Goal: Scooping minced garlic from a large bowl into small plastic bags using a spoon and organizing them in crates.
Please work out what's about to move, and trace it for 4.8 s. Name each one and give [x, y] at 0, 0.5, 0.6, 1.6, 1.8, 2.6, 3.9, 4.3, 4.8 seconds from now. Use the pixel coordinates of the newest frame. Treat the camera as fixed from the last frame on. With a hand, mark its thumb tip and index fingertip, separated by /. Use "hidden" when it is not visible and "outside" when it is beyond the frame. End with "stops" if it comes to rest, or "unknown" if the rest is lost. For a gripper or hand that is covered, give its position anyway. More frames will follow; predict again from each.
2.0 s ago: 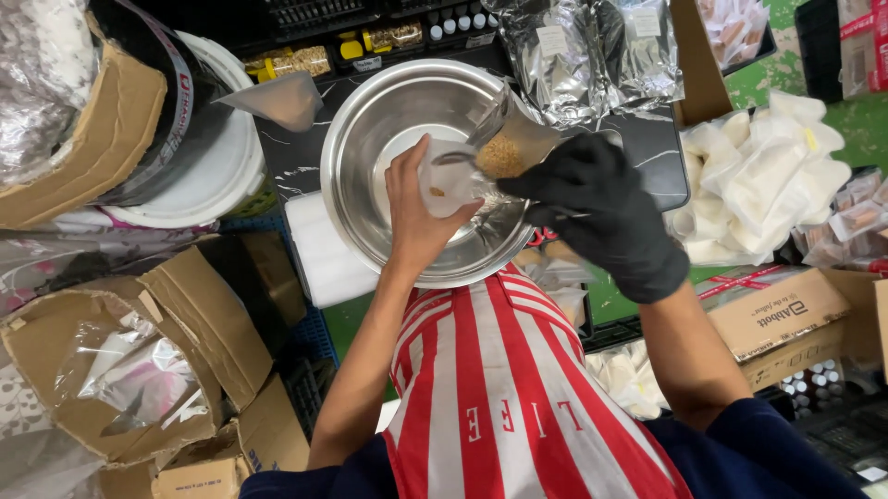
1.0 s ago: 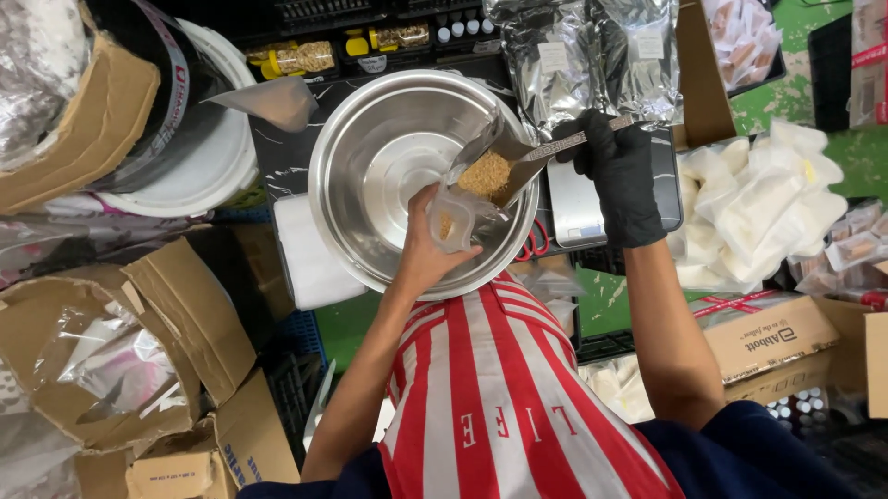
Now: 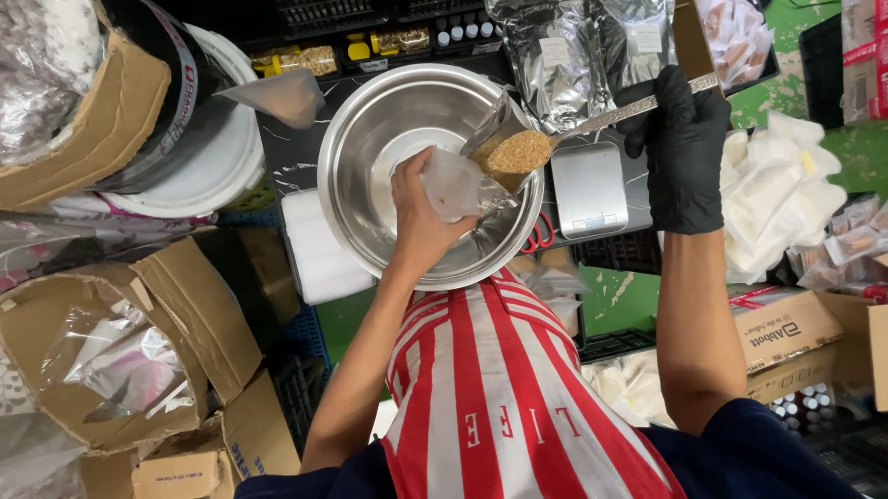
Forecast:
metal spoon: [590, 125] [495, 168] [564, 146] [527, 135] [535, 140] [561, 132] [473, 180] [567, 128] [506, 123]
right hand: [668, 71]/[637, 97] [519, 163]/[520, 173] [590, 132]/[597, 137] [515, 128]/[525, 135] [545, 103]/[546, 119] [626, 99]/[583, 118] [489, 190]/[489, 186] [569, 113]/[586, 125] [502, 120]/[503, 117]

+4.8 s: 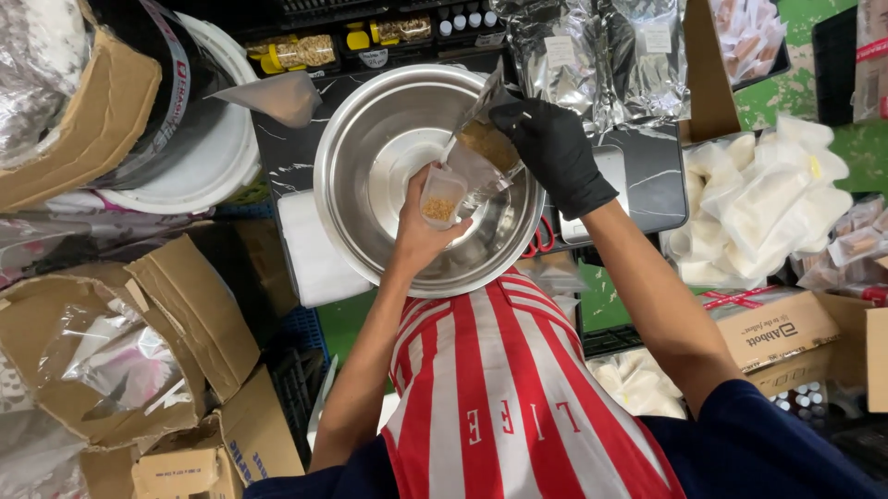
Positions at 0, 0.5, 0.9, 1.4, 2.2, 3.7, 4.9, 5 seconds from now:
metal spoon: [505, 129] [523, 141] [548, 134] [560, 114] [467, 189] [556, 133] [505, 192] [556, 165]
left hand: [474, 226]/[434, 161] [474, 229]/[440, 167] [466, 220]/[417, 157] [466, 222]/[418, 159] [469, 209]/[420, 147] [470, 230]/[422, 181] [476, 220]/[422, 159] [474, 219]/[420, 160]
right hand: [501, 126]/[502, 123] [536, 107]/[534, 116] [597, 96]/[567, 129] [621, 61]/[597, 38] [478, 189]/[487, 197] [613, 85]/[575, 109] [524, 201]/[536, 201] [588, 164]/[589, 166]

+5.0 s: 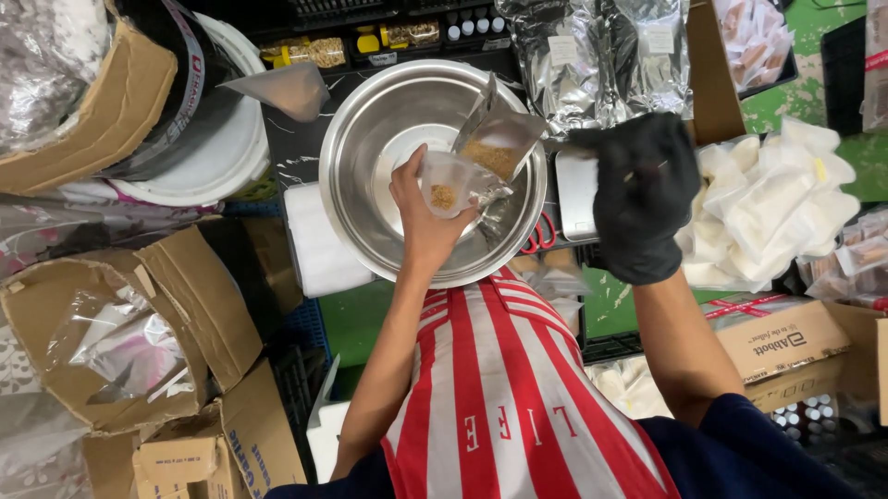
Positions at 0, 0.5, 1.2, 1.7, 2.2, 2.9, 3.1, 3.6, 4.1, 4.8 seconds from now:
metal spoon: [555, 143] [506, 131] [529, 111] [557, 110] [572, 103] [532, 144] [573, 123] [513, 134] [545, 123] [558, 126]
small clear plastic bag of minced garlic: [447, 186] [459, 202] [458, 183] [444, 180] [443, 176] [446, 175] [446, 184] [453, 189] [444, 191] [447, 172]
left hand: [476, 206]/[424, 146] [483, 222]/[446, 164] [482, 205]/[441, 150] [474, 198]/[426, 139] [470, 198]/[421, 137] [472, 199]/[425, 135] [473, 202]/[428, 147] [479, 211]/[443, 156] [468, 210]/[428, 157] [468, 202]/[425, 138]
right hand: [585, 139]/[587, 144] [493, 128]/[504, 138] [575, 61]/[546, 94] [635, 64]/[589, 92] [649, 54]/[610, 86] [550, 143]/[550, 152] [610, 92]/[599, 113] [524, 115]/[507, 126] [607, 87]/[570, 114] [638, 82]/[598, 120]

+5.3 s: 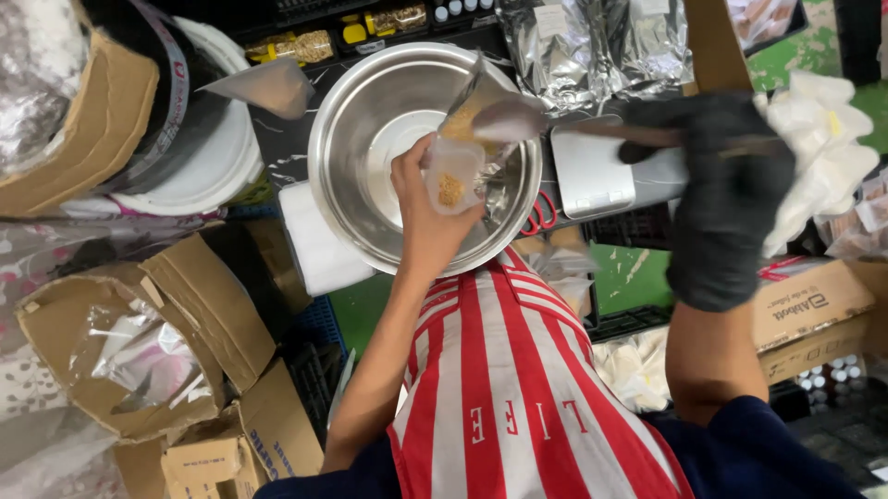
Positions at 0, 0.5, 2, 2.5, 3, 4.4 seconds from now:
metal spoon: [604, 130] [836, 175] [845, 211] [678, 251] [705, 241] outside
small clear plastic bag of minced garlic: [452, 176] [636, 153] [647, 186] [631, 238] [584, 213] [658, 146]
left hand: [481, 204]/[432, 138] [647, 180]/[641, 114] [655, 214]/[662, 143] [632, 260]/[641, 176] [600, 254]/[574, 163] [669, 173]/[671, 99]
right hand: [693, 119]/[646, 126] outside outside [723, 234]/[684, 272] [829, 245]/[758, 252] outside

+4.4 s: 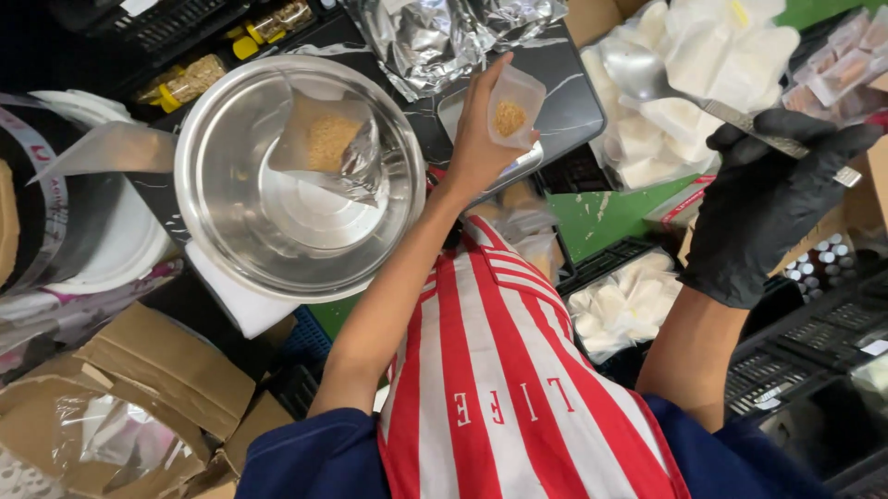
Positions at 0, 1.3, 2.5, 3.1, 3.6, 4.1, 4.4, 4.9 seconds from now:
metal spoon: [724, 112] [744, 115] [516, 179] [420, 122] [725, 158] [712, 116] [706, 118] [720, 157]
small clear plastic bag of minced garlic: [513, 109] [517, 117] [378, 208] [369, 235] [515, 111] [511, 113] [511, 113] [519, 111]
left hand: [536, 134]/[506, 59] [551, 168]/[498, 68] [424, 225]/[350, 174] [413, 251]/[351, 187] [531, 149]/[507, 70] [500, 223]/[456, 168] [510, 192]/[475, 127] [540, 156]/[512, 67]
right hand: [851, 139]/[761, 125] [829, 146]/[780, 122] [612, 156]/[576, 175] [467, 121]/[454, 122] [817, 182]/[765, 173] [813, 132]/[752, 129] [803, 133]/[750, 134] [812, 178]/[757, 168]

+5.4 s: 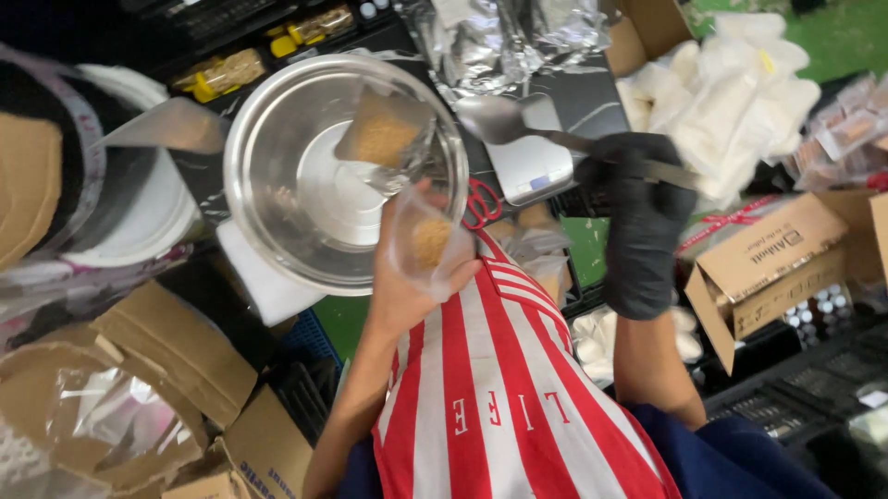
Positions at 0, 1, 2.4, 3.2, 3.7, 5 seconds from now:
metal spoon: [566, 140] [444, 149] [808, 203] [801, 196] [709, 165] hidden
small clear plastic bag of minced garlic: [429, 243] [309, 196] [562, 131] [560, 135] [540, 176] [296, 276]
left hand: [475, 259]/[417, 176] [349, 217]/[266, 159] [553, 208]/[518, 117] [560, 188]/[549, 90] [570, 205]/[543, 116] [279, 278]/[280, 277]
right hand: [613, 148]/[602, 150] [491, 134]/[472, 140] [847, 244]/[856, 231] [882, 241]/[840, 218] [800, 202]/[747, 179] [308, 248]/[303, 242]

